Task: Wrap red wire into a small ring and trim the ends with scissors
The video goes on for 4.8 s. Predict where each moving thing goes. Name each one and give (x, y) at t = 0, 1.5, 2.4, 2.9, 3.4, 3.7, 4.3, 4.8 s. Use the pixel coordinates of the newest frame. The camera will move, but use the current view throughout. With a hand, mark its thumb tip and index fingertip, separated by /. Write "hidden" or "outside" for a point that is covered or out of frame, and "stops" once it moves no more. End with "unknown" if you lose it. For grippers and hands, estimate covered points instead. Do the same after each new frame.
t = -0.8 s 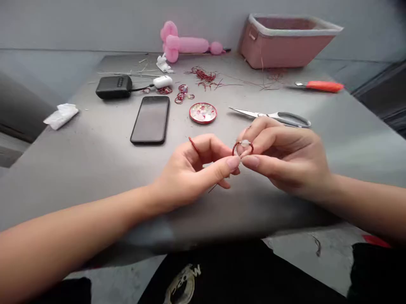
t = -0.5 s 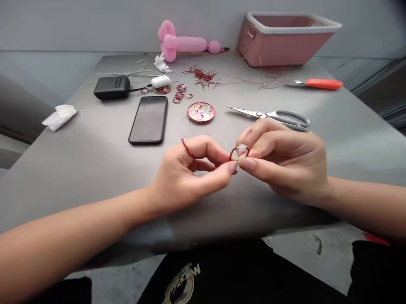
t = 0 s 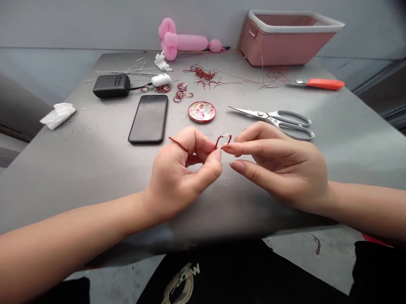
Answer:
small red wire ring with bead: (223, 143) (229, 149) (234, 145) (239, 152) (232, 147) (234, 149) (233, 157) (232, 151)
left hand: (223, 154)/(212, 157) (233, 161)/(220, 167) (241, 154)/(228, 169) (243, 159)/(231, 173) (231, 159)/(223, 164) (240, 157)/(231, 170) (233, 169)/(226, 180) (241, 162)/(230, 169)
right hand: (232, 165)/(219, 154) (227, 156)/(233, 161) (236, 156)/(237, 145) (238, 163)/(242, 166) (231, 159)/(235, 161) (237, 164)/(236, 159) (233, 159)/(238, 166) (239, 160)/(235, 153)

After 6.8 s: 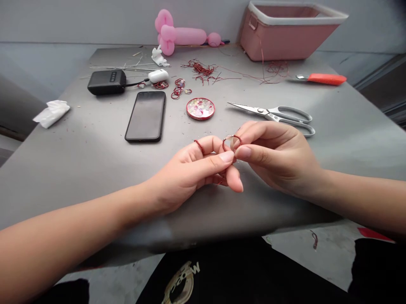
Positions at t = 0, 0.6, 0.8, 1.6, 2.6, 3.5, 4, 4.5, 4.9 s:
small red wire ring with bead: (232, 144) (226, 146) (220, 137) (228, 153) (230, 167) (229, 156) (231, 156) (231, 161) (230, 162)
left hand: (243, 154)/(226, 163) (230, 160)/(221, 167) (229, 150)/(220, 155) (236, 156)/(225, 158) (229, 165)/(223, 183) (230, 152)/(225, 158) (235, 152)/(225, 163) (230, 164)/(227, 169) (229, 165)/(227, 172)
right hand: (235, 154)/(242, 153) (231, 152)/(236, 152) (238, 144)/(228, 145) (232, 153)/(230, 155) (234, 160)/(238, 168) (230, 159)/(237, 163) (238, 155)/(236, 164) (233, 161)/(226, 163) (234, 163)/(227, 165)

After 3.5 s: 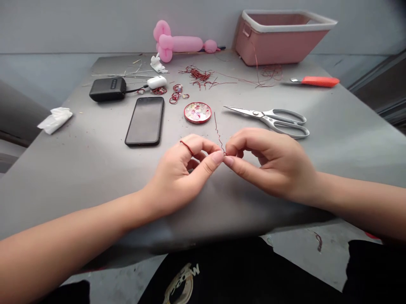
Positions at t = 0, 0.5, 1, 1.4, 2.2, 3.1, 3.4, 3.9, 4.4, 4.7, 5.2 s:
small red wire ring with bead: (225, 158) (226, 158) (226, 162) (226, 163) (224, 162) (217, 151) (216, 151) (218, 147) (205, 136) (200, 132) (201, 131)
silver scissors: (268, 117) (268, 117) (268, 117) (268, 117) (268, 117) (268, 117) (268, 117) (268, 117) (265, 110) (264, 106) (235, 133)
left hand: (225, 155)/(221, 160) (229, 155)/(220, 165) (226, 166)/(223, 171) (225, 167)/(224, 174) (217, 164)/(217, 170) (207, 151)/(208, 157) (208, 151)/(208, 156) (216, 150)/(211, 152) (209, 135)/(197, 140) (202, 131)/(195, 137) (202, 136)/(201, 129)
right hand: (225, 160)/(232, 165) (232, 157)/(231, 166) (229, 162)/(221, 165) (229, 164)/(222, 166) (228, 164)/(224, 166) (252, 129)/(233, 132) (241, 129)/(235, 134) (254, 122)/(254, 121) unknown

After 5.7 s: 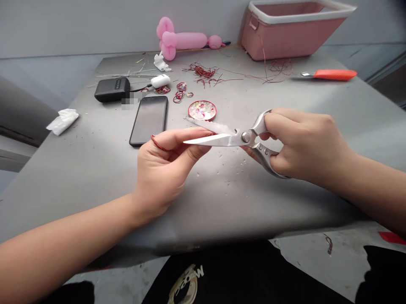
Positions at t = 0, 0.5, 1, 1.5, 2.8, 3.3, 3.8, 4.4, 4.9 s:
small red wire ring with bead: (211, 135) (214, 144) (218, 150) (217, 145) (215, 155) (219, 151) (221, 158) (221, 155) (218, 147)
silver scissors: (249, 138) (252, 145) (257, 156) (261, 139) (261, 149) (259, 144) (260, 149) (259, 148) (264, 137)
left hand: (214, 142)/(210, 133) (214, 147)/(213, 146) (218, 153)/(222, 155) (215, 152)/(215, 159) (222, 157)/(220, 160) (223, 156)/(214, 158) (213, 161)/(225, 163) (222, 162)/(224, 163) (223, 150)/(211, 152)
right hand: (246, 145)/(269, 142) (259, 144)/(274, 151) (252, 164)/(270, 168) (258, 143)/(277, 139) (273, 145)/(292, 152) (260, 143)/(280, 144) (262, 144)/(286, 147) (273, 143)/(297, 148) unknown

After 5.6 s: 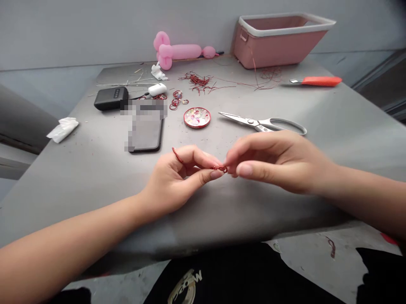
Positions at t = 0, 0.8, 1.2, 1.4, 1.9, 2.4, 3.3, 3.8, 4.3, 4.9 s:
small red wire ring with bead: (221, 169) (219, 162) (221, 162) (219, 161) (212, 155) (210, 149) (213, 160) (176, 86) (192, 88) (192, 88)
silver scissors: (261, 125) (261, 125) (261, 125) (261, 125) (261, 125) (260, 127) (261, 125) (275, 115) (273, 116) (273, 112)
left hand: (226, 175)/(217, 175) (231, 176)/(216, 168) (225, 171)/(221, 163) (224, 172)/(219, 159) (217, 158)/(211, 156) (212, 151)/(211, 146) (217, 156)/(216, 149) (182, 94)/(181, 79) (175, 88)/(183, 83) (150, 134)/(145, 129)
right hand: (231, 172)/(228, 171) (225, 172)/(220, 164) (224, 171)/(225, 165) (222, 170)/(226, 164) (247, 130)/(249, 132) (263, 126)/(269, 126) (258, 133)/(265, 125) (272, 124)/(276, 120) (265, 118)/(276, 119) (275, 101)/(274, 111)

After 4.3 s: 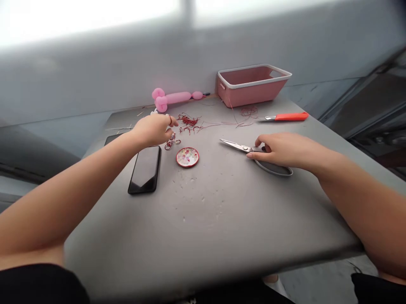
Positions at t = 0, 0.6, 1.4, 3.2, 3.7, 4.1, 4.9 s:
loose coil of thin red wire: (249, 111) (249, 111) (249, 111) (233, 122) (199, 191) (220, 145) (217, 141)
left hand: (170, 134)/(177, 128) (149, 178)/(145, 170) (159, 160)/(141, 148) (203, 192)/(193, 189) (197, 177)/(189, 177) (197, 177)/(193, 180) (199, 181)/(196, 184)
right hand: (248, 155)/(259, 152) (249, 146)/(252, 152) (229, 173)/(230, 177) (215, 127)/(213, 126) (201, 181)/(196, 178) (225, 136)/(220, 138) (187, 135)/(184, 134)

